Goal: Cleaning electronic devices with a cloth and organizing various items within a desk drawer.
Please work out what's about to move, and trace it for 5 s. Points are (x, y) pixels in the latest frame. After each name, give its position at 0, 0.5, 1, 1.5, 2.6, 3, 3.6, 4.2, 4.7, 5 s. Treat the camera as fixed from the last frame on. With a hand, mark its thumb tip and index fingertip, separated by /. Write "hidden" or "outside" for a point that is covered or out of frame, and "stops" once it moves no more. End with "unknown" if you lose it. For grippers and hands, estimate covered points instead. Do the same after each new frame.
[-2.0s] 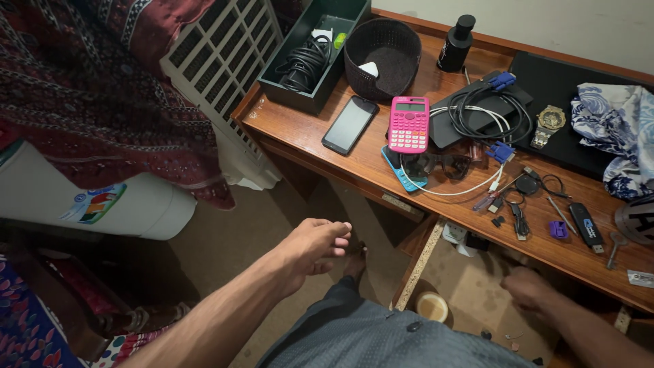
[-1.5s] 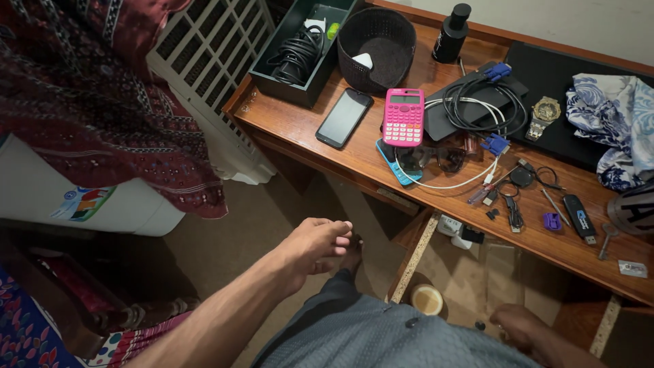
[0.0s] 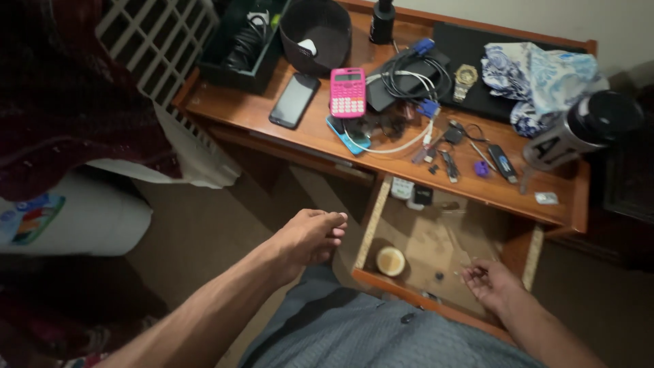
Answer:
clear phone case: (459, 250) (478, 294) outside outside outside outside (478, 296) (465, 267) (459, 239) (441, 253)
left hand: (343, 216)/(343, 228) (380, 271)/(371, 284) outside outside outside outside (336, 317)/(334, 329) (339, 286)/(339, 298) (338, 281)/(339, 293) (338, 279)/(340, 292)
right hand: (476, 260)/(475, 265) (502, 304)/(502, 309) outside outside outside outside (485, 288)/(482, 290) (395, 280)/(393, 281) (371, 307)/(365, 306) (471, 230)/(463, 226)

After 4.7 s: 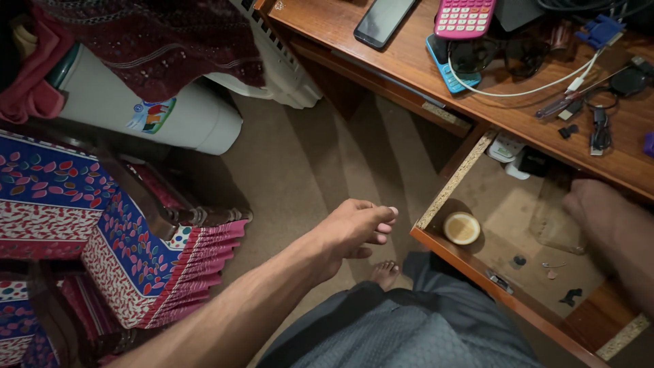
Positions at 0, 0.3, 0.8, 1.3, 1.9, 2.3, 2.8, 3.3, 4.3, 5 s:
clear phone case: (560, 217) (535, 221) (535, 221) (535, 221) (535, 221) (541, 213) (527, 182) hidden hidden hidden
maroon wallet: hidden hidden (534, 258) (604, 162) (618, 69) stops
pink calculator: (465, 14) (465, 14) (465, 14) (465, 14) (465, 14) (465, 14) (465, 14) (465, 14) (443, 20) (543, 98)
left hand: (391, 210)/(389, 224) (392, 208)/(391, 223) (409, 211)/(408, 226) (414, 165)/(413, 181) (393, 152)/(389, 166) (364, 153)/(361, 169) (363, 154)/(357, 169) (370, 157)/(367, 171) (434, 52)/(433, 57) (506, 158)/(487, 152)
right hand: (416, 254)/(411, 251) (582, 211)/(571, 203) (562, 289)/(565, 285) (631, 219)/(631, 209) (557, 267)/(546, 265) (560, 248)/(546, 253) (542, 205)/(528, 205) (516, 204)/(505, 198) (513, 260)/(506, 257) (536, 163)/(524, 151)

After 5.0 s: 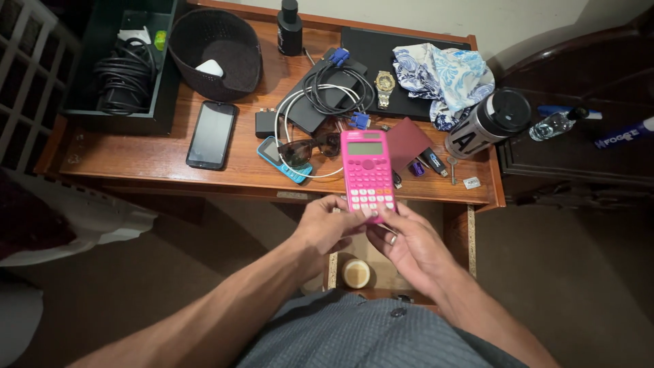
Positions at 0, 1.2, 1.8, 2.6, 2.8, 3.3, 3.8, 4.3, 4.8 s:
pink calculator: (368, 174) (395, 206) (385, 192) (393, 183) (392, 185) (389, 182) (391, 194) stops
left hand: (366, 211)/(352, 212) (314, 203)/(316, 212) (288, 204)/(290, 214) (283, 206)/(287, 216) (285, 208)/(288, 218) stops
right hand: (385, 209)/(372, 201) (405, 209)/(407, 209) (400, 194)/(391, 193) (407, 182)/(398, 180) (414, 180)/(405, 179) (412, 181)/(404, 185) (379, 187)/(375, 193) (377, 190)/(376, 192) (379, 196)/(376, 201)

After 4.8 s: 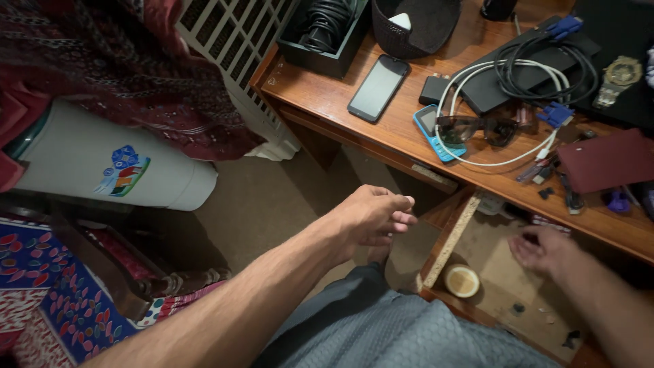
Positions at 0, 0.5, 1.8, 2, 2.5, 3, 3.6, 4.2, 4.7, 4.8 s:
maroon wallet: (607, 160) (607, 177) outside (615, 324) hidden hidden hidden hidden hidden hidden
black VGA cable with blue plugs: (546, 70) (546, 70) (546, 70) (546, 70) (546, 70) (546, 70) (546, 70) (528, 89) (521, 75) (528, 57)
left hand: (410, 201)/(408, 212) (427, 202)/(426, 209) (497, 242)/(490, 246) (480, 229)/(475, 232) (403, 211)/(399, 220) (429, 215)/(424, 221) (411, 231)/(429, 225) (392, 209)/(396, 212) (384, 197)/(387, 203) (392, 186)/(397, 195)
right hand: (525, 229)/(518, 233) (598, 168)/(597, 186) (590, 353)/(575, 349) (587, 312)/(581, 313) (581, 254)/(574, 244) (511, 289)/(507, 283) (529, 312)/(520, 310) (534, 135)/(547, 108) (547, 104)/(550, 96) (562, 80)/(569, 63)

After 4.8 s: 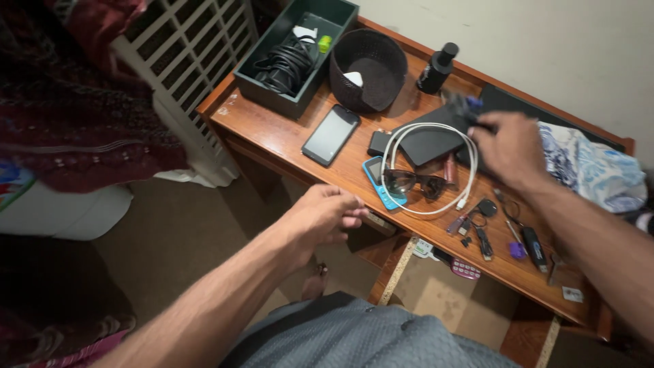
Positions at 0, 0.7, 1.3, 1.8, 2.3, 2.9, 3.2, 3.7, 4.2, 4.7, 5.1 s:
black VGA cable with blue plugs: (468, 112) (542, 173) (550, 186) (551, 169) (562, 164) outside outside outside outside (590, 140) (545, 174)
left hand: (359, 200)/(361, 208) (484, 164)/(470, 162) (491, 146)/(510, 152) (478, 133)/(499, 141) (498, 108)/(518, 123) (560, 45)/(589, 75) (619, 48)/(626, 88) (621, 27)/(631, 100) outside/(633, 34) (607, 6)/(587, 57) (623, 50)/(574, 91)
right hand: (473, 136)/(476, 125) (611, 190)/(586, 189) (607, 195)/(596, 187) outside (619, 222)/(603, 205) outside outside outside outside outside outside

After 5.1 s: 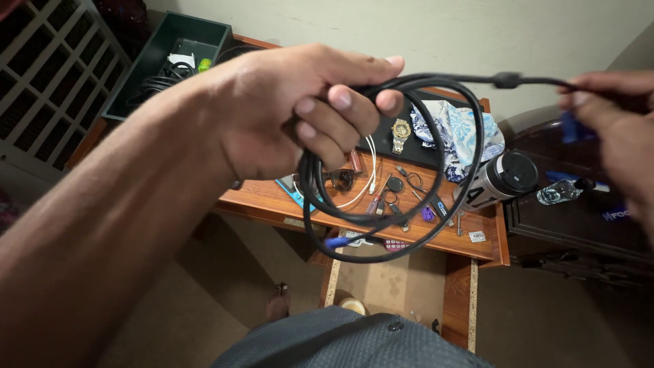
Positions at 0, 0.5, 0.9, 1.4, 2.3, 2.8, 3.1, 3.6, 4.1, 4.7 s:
black VGA cable with blue plugs: (393, 164) (401, 115) (432, 110) (396, 126) (395, 126) (407, 111) (405, 111) (423, 160) (440, 135) (446, 136)
left hand: (396, 60)/(374, 98) (356, 4)/(337, 55) outside/(343, 23) outside/(334, 38) (371, 6)/(357, 49) outside/(363, 29) outside/(360, 26) (467, 41)/(433, 98) (402, 43)/(417, 112) (365, 34)/(436, 116)
right hand: (581, 95)/(568, 82) (514, 136)/(508, 129) (506, 130)/(492, 129) (517, 135)/(477, 162) (453, 205)/(448, 225) (433, 228)/(424, 247) (429, 235)/(430, 260) (497, 170)/(446, 144) (498, 89)/(484, 103) (494, 80)/(482, 85)

